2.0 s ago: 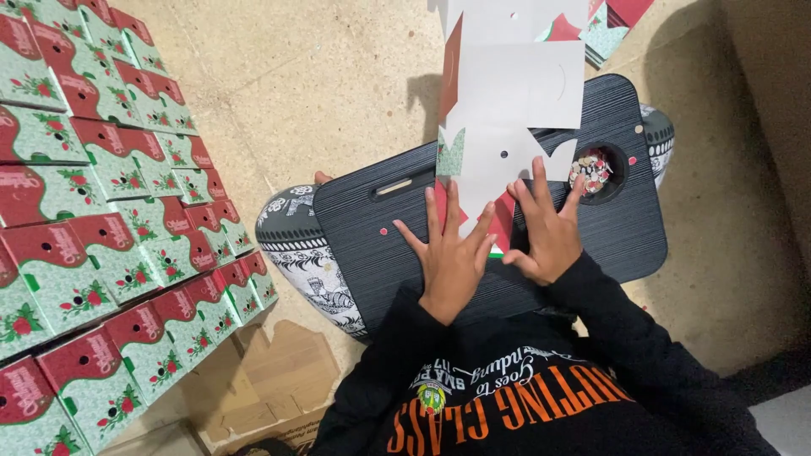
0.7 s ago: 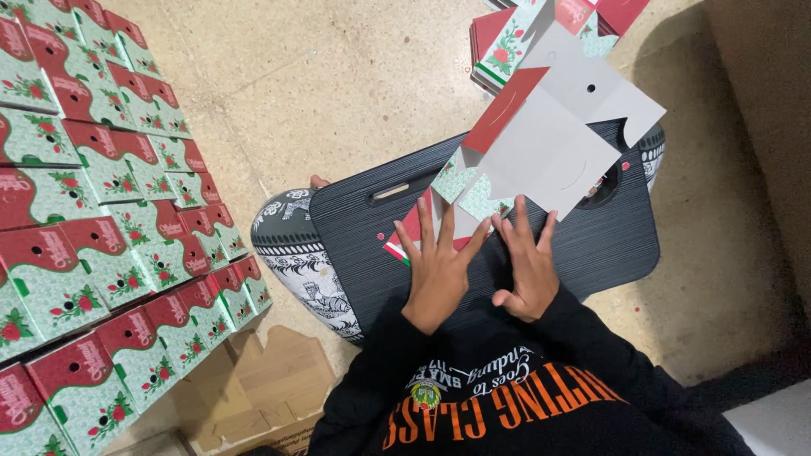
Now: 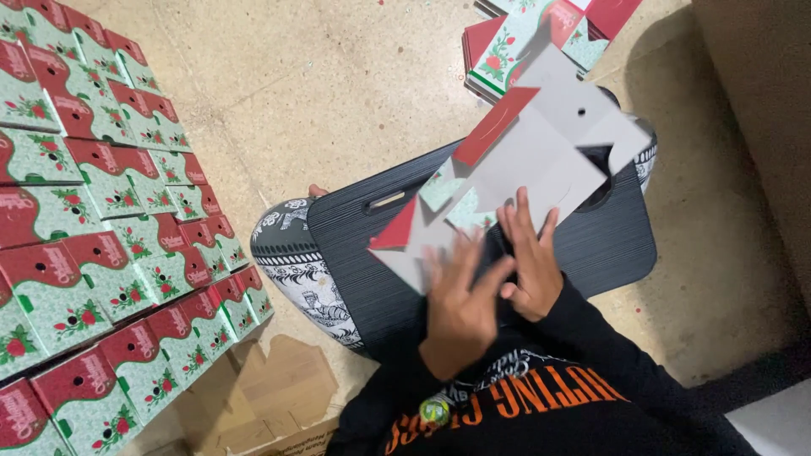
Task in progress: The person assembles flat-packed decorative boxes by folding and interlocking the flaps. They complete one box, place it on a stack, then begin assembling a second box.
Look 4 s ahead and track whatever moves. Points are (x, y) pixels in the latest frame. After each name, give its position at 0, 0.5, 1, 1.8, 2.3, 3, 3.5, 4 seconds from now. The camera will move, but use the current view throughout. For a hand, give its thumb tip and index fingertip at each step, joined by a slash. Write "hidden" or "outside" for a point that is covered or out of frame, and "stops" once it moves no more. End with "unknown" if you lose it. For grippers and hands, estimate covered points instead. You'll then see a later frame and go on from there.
red and green floral cardboard box: (517, 165) (511, 179) (504, 186) (497, 186) (443, 207) (434, 213) stops
left hand: (503, 281)/(514, 259) (492, 257)/(492, 219) (495, 265)/(493, 227) (504, 267)/(500, 229) (490, 255)/(479, 214) (499, 244)/(490, 205) (508, 239)/(491, 216) (500, 238)/(495, 219)
right hand: (504, 302)/(506, 206) (536, 314)/(563, 240) (523, 288)/(529, 194) (529, 255)/(551, 171) (494, 322)/(488, 231) (549, 356)/(542, 282) (511, 324)/(519, 237) (527, 273)/(569, 212)

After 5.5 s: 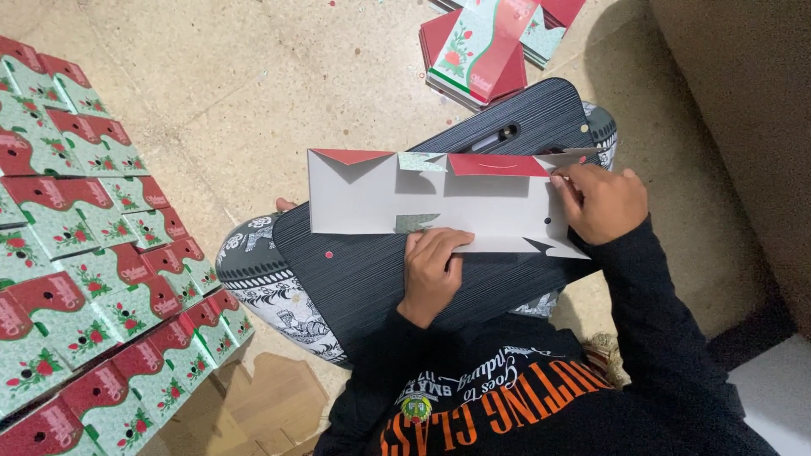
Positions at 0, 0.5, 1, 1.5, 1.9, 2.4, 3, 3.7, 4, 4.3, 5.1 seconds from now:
red and green floral cardboard box: (450, 203) (446, 205) (448, 220) stops
left hand: (455, 245)/(473, 241) (446, 247)/(458, 260) (459, 258)/(474, 270) stops
right hand: (556, 181)/(562, 177) (585, 192)/(586, 175) (589, 196)/(582, 183) (582, 186)/(573, 185) (580, 199)/(563, 191) (578, 201)/(570, 200) (580, 199)/(578, 209) (558, 199)/(563, 211) (557, 205)/(573, 214) (561, 210)/(584, 215) (566, 208)/(592, 210)

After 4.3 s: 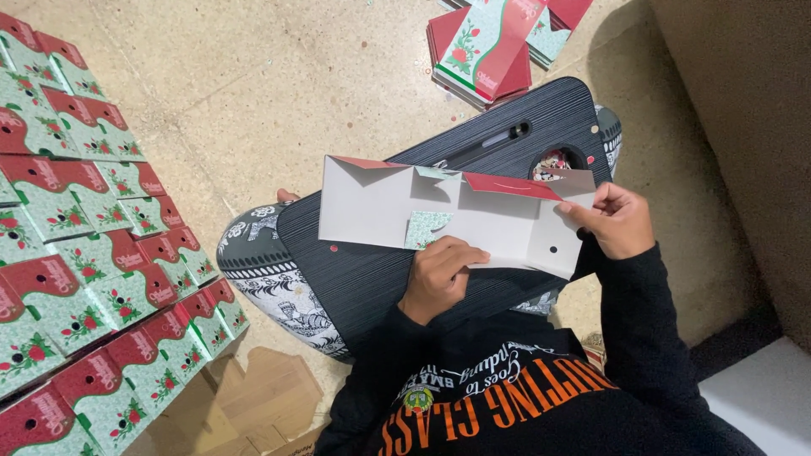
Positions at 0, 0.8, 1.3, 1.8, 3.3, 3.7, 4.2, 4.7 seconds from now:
red and green floral cardboard box: (457, 213) (458, 214) (458, 214) (457, 216) (457, 213) (502, 217) (535, 199) (532, 198)
left hand: (464, 253)/(487, 262) (465, 253)/(487, 264) (466, 253)/(487, 263) (465, 253)/(487, 264) (464, 258)/(486, 269) (496, 277)/(514, 284) (542, 263)/(539, 264) (539, 259)/(530, 262)
right hand: (565, 207)/(588, 212) (570, 205)/(596, 208) (563, 201)/(592, 201) (576, 194)/(596, 194) (574, 186)/(571, 182) (665, 188)/(645, 192) (576, 213)/(565, 188) (558, 213)/(552, 182)

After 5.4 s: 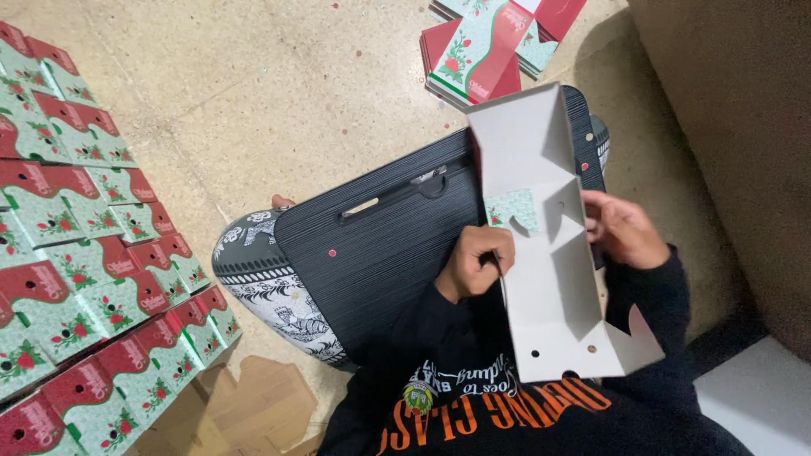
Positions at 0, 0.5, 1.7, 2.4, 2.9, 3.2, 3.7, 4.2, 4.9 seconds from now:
red and green floral cardboard box: (542, 234) (543, 236) (540, 227) (532, 218) (515, 211) (510, 208) (515, 212) stops
left hand: (493, 262)/(498, 275) (508, 262)/(506, 275) (512, 270)/(547, 252) (545, 249)/(540, 240) (527, 236)/(530, 240) (523, 232)/(529, 225) (531, 235)/(510, 246) (537, 238)/(512, 249) (540, 238)/(518, 245)
right hand: (603, 208)/(572, 196) (560, 198)/(554, 192) (576, 195)/(559, 185) (571, 199)/(554, 187) (580, 208)/(542, 205) (535, 237)/(528, 206) (532, 219)/(534, 208) stops

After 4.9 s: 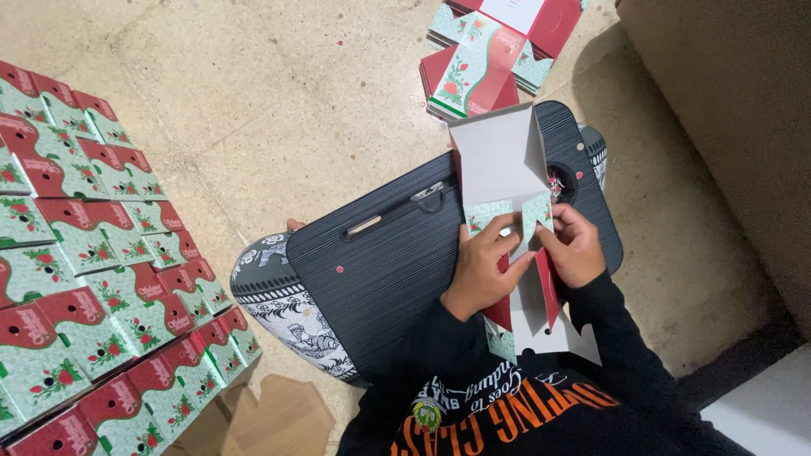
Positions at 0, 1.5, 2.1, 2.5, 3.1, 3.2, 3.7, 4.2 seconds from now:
red and green floral cardboard box: (513, 222) (496, 246) (529, 249) (520, 244) (520, 244) (514, 245) (445, 216) (410, 220)
left hand: (536, 250)/(516, 257) (494, 326)/(506, 302) (568, 220)/(568, 208) (477, 238)/(489, 243) (469, 222)/(505, 206) (427, 242)/(476, 234) (411, 266)/(429, 263) (447, 246)/(446, 239)
right hand: (533, 227)/(532, 216) (521, 239)/(511, 230) (523, 259)/(522, 237) (583, 275)/(573, 267) (596, 351)/(570, 311) (573, 368)/(561, 311) (558, 206)/(559, 175) (522, 230)/(533, 207)

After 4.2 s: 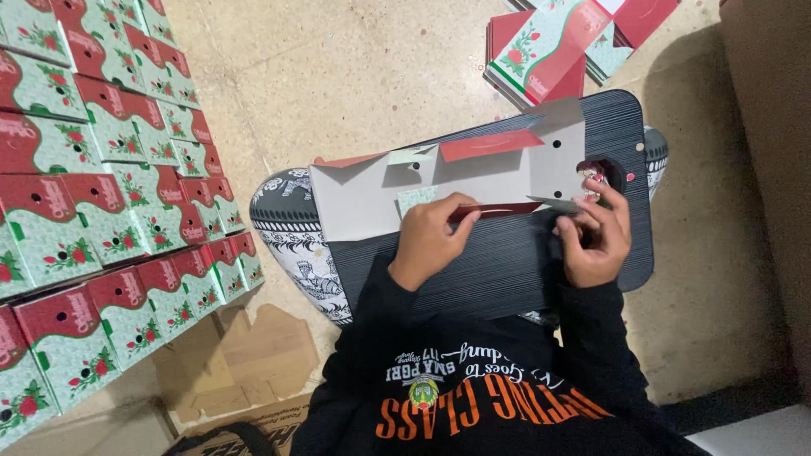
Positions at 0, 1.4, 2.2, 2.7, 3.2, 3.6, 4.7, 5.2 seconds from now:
red and green floral cardboard box: (450, 177) (441, 172) (369, 59) (383, 45) (380, 31) (363, 39) (418, 43) (416, 73)
left hand: (476, 216)/(477, 209) (436, 238)/(427, 226) (386, 91)/(355, 44) (415, 109)/(383, 49) (442, 131)/(411, 56) (425, 125)/(399, 118) (340, 121)/(360, 139) (322, 139)/(353, 152)
right hand: (557, 218)/(575, 198) (544, 219)/(541, 212) (458, 70)/(460, 85) (428, 86)/(430, 91) (431, 80)/(432, 84) (414, 119)/(407, 116) (493, 87)/(486, 57) (458, 124)/(460, 46)

